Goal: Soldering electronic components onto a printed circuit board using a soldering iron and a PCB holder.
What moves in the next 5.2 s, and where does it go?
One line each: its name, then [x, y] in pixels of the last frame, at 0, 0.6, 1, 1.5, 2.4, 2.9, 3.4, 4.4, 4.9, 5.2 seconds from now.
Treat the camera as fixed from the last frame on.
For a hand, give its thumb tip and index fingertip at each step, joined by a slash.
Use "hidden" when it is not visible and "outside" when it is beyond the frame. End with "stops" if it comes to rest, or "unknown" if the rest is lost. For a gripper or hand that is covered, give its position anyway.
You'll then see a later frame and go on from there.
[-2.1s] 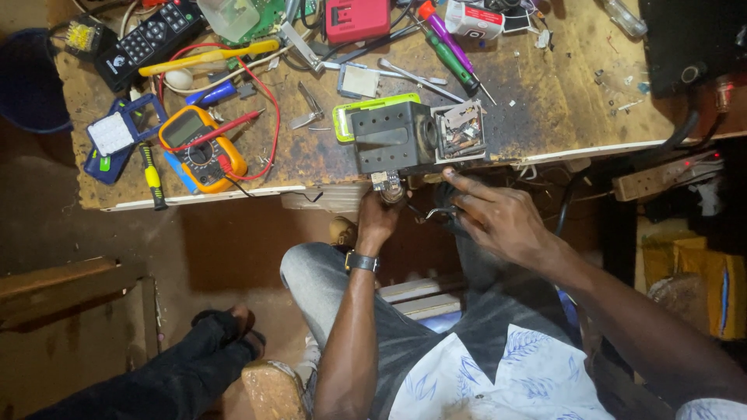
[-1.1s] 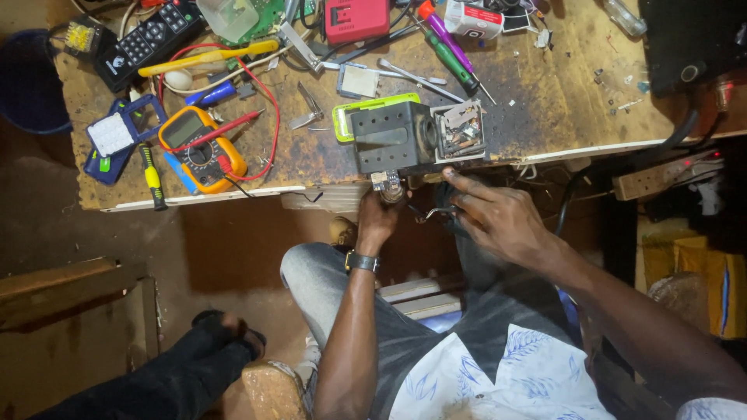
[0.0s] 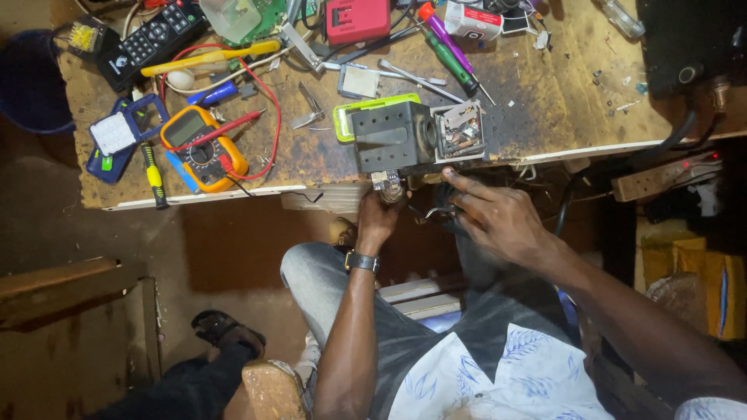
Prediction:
metal tweezers: [438, 211] [439, 212] [438, 212] [427, 216] [415, 209] [407, 211] stops
right hand: [460, 214]/[455, 205] [459, 214]/[454, 205] [459, 212]/[453, 202] [445, 220]/[436, 208] [415, 224]/[425, 218] [403, 221]/[416, 218] stops

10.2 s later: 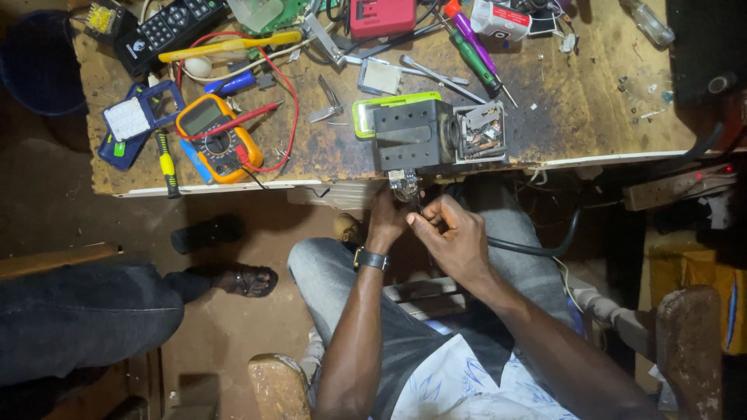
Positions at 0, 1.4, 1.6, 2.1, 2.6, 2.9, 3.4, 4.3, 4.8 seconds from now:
metal tweezers: [418, 205] [416, 206] [416, 206] [417, 207] [416, 207] [418, 207] [427, 216] [572, 209] [615, 207]
left hand: [415, 203]/[415, 183] [416, 198]/[416, 183] [415, 197]/[415, 185] [416, 201]/[416, 185] [418, 198]/[415, 184] [415, 201]/[414, 188] [419, 192]/[416, 199] [425, 204]/[423, 198] [430, 199]/[423, 197]
right hand: [412, 218]/[427, 222] [411, 217]/[425, 222] [412, 216]/[425, 223] [410, 219]/[424, 225] [411, 217]/[425, 223] [412, 217]/[426, 221] [420, 230]/[433, 229] outside [624, 221]/[633, 215]

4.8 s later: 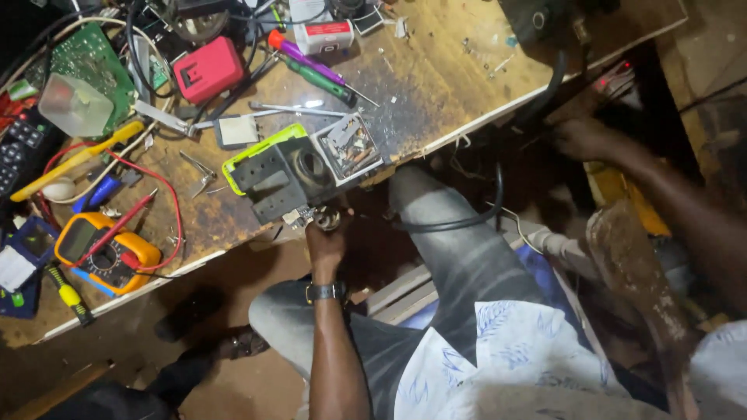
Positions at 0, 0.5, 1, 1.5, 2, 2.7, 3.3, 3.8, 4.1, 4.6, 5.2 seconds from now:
metal tweezers: [539, 139] hidden hidden hidden [534, 156] [350, 234] [328, 240] stops
left hand: [351, 210]/[345, 209] [355, 202]/[346, 203] [352, 204]/[345, 203] [349, 209]/[339, 208] [347, 219]/[335, 211] [344, 214]/[335, 210] [336, 222]/[331, 210] stops
right hand: [551, 149]/[558, 140] [532, 149]/[540, 141] [529, 159]/[534, 154] [527, 159]/[531, 156] [580, 183]/[571, 163] [360, 246]/[364, 232] [334, 253]/[344, 245] [329, 252]/[345, 247] stops

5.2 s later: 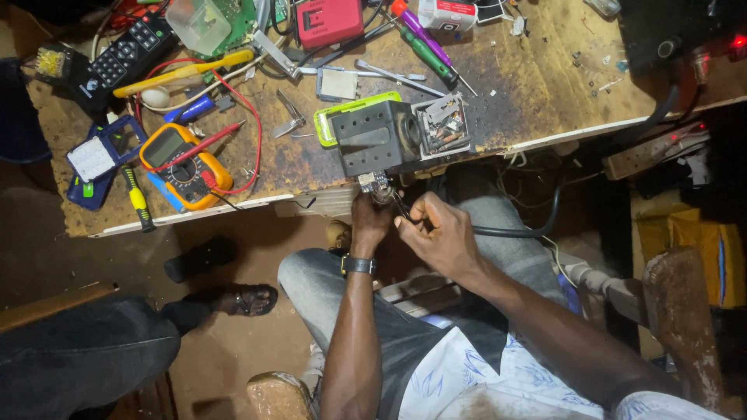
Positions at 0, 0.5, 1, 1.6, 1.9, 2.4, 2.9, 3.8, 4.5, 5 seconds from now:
metal tweezers: [400, 208] [398, 211] [399, 209] [401, 211] [407, 207] [401, 208] [395, 209] [396, 211] [391, 229] [393, 225]
right hand: [400, 220]/[419, 223] [399, 225]/[417, 227] [395, 223]/[415, 225] [399, 223]/[419, 228] [409, 222]/[424, 225] [402, 225]/[417, 226] [389, 219]/[408, 220] [389, 221]/[409, 223] [392, 241]/[407, 242] [393, 240]/[409, 239]

